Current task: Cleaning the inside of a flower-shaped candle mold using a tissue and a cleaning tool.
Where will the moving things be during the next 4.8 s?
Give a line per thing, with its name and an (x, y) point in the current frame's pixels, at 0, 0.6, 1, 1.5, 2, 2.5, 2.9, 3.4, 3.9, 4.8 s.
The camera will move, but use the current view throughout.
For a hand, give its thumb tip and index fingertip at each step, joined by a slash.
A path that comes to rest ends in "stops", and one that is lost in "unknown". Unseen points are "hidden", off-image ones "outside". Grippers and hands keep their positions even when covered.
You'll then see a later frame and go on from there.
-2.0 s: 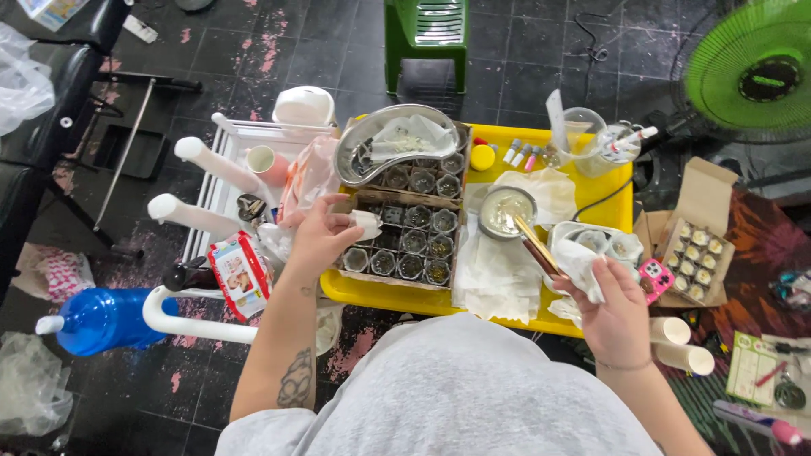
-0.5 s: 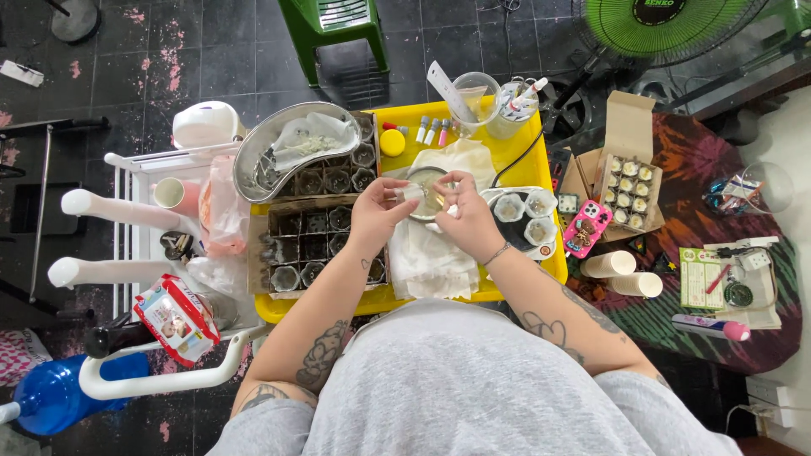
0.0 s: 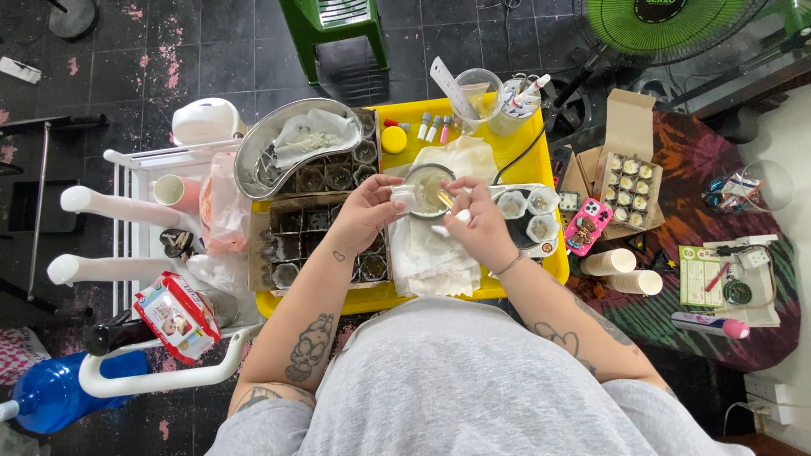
small translucent flower-shaped candle mold: (404, 196) (412, 193) (414, 193) (420, 195) (423, 195) (415, 181) (417, 184) (423, 187) (422, 178) (394, 170)
crumpled white tissue: (455, 220) (445, 231) (457, 218) (460, 217) (462, 214) (465, 217) (462, 219) (464, 214) (470, 213) (490, 222)
left hand: (400, 204)/(399, 182) (411, 205)/(406, 183) (417, 207)/(412, 184) (422, 209)/(421, 186) (423, 210)/(423, 184) (417, 192)/(412, 170) (416, 195)/(413, 171) (428, 202)/(425, 176) (429, 192)/(424, 167) (402, 183)/(389, 161)
right hand: (445, 219)/(452, 188) (434, 226)/(431, 210) (446, 215)/(455, 186) (450, 216)/(455, 185) (450, 215)/(452, 184) (467, 205)/(471, 175) (455, 213)/(460, 182) (464, 202)/(469, 173) (468, 199)/(474, 174) (431, 254)/(428, 241)

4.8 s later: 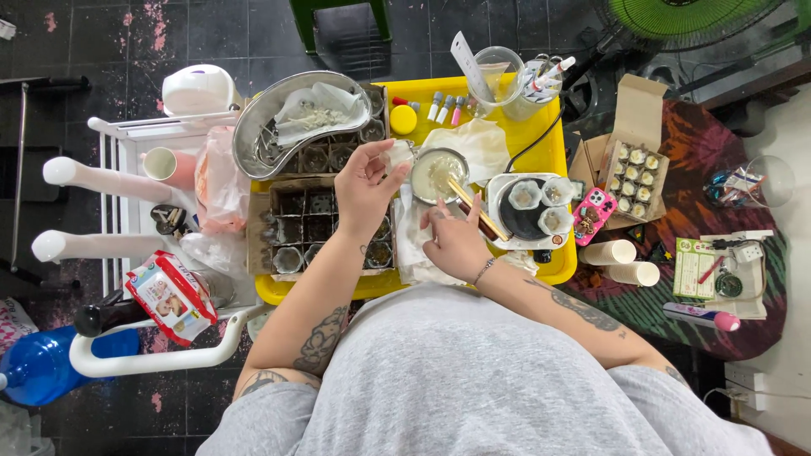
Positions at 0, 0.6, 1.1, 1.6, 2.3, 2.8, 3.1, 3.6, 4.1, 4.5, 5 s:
small translucent flower-shaped candle mold: (398, 155) (403, 173) (407, 187) (424, 185) (414, 181) (420, 191) (418, 189) (410, 184) (413, 180) (382, 177) (372, 183)
crumpled white tissue: (495, 212) (512, 220) (502, 238) (486, 231) (494, 239) (481, 232) (479, 241) (477, 239) (468, 247) (478, 222) (474, 220)
left hand: (405, 169)/(393, 145) (398, 170)/(400, 148) (391, 180)/(405, 160) (425, 202)/(421, 171) (411, 190)/(405, 164) (419, 215)/(412, 187) (420, 210)/(414, 178) (406, 193)/(399, 168) (415, 197)/(399, 171) (383, 189)/(367, 167) (366, 191)/(353, 171)
right hand: (431, 243)/(428, 229) (507, 199)/(504, 181) (490, 225)/(504, 203) (469, 228)/(475, 213) (490, 221)/(501, 199) (471, 226)/(481, 201) (461, 237)/(468, 223) (458, 237)/(465, 217) (450, 242)/(455, 225) (462, 222)/(464, 205) (438, 228)/(427, 215)

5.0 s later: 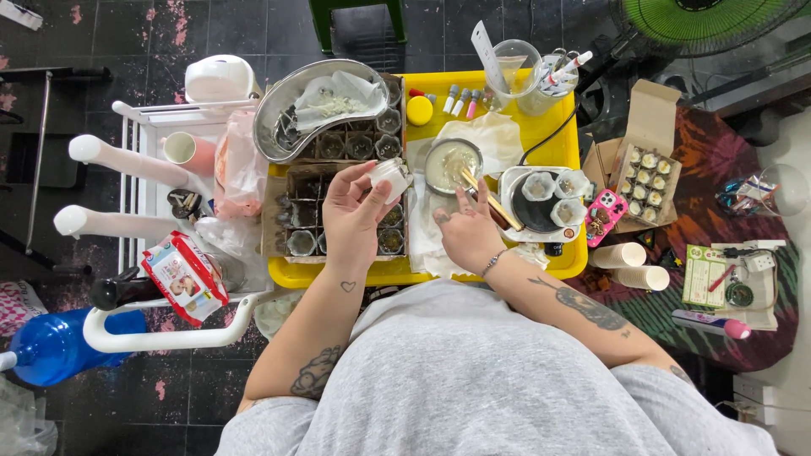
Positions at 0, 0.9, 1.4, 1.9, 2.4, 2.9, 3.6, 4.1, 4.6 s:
small translucent flower-shaped candle mold: (390, 179) (413, 189) (454, 195) (465, 195) (469, 212) (463, 202) (483, 215) (476, 215) (476, 218)
crumpled white tissue: (491, 219) (483, 216) (495, 184) (480, 198) (488, 215) (534, 197) (511, 204) (516, 218) (516, 219)
left hand: (384, 186)/(372, 166) (393, 182)/(401, 163) (439, 191)/(445, 171) (475, 215)/(468, 190) (475, 228)/(478, 210) (447, 194)/(457, 177) (478, 223)/(478, 198) (456, 202)/(474, 189) (465, 215)/(475, 192)
right hand: (452, 226)/(441, 213) (474, 205)/(482, 207) (498, 202)/(505, 185) (480, 210)/(476, 197) (485, 220)/(483, 217) (543, 204)/(543, 181) (497, 202)/(499, 193) (529, 219)/(516, 177) (504, 226)/(507, 216)

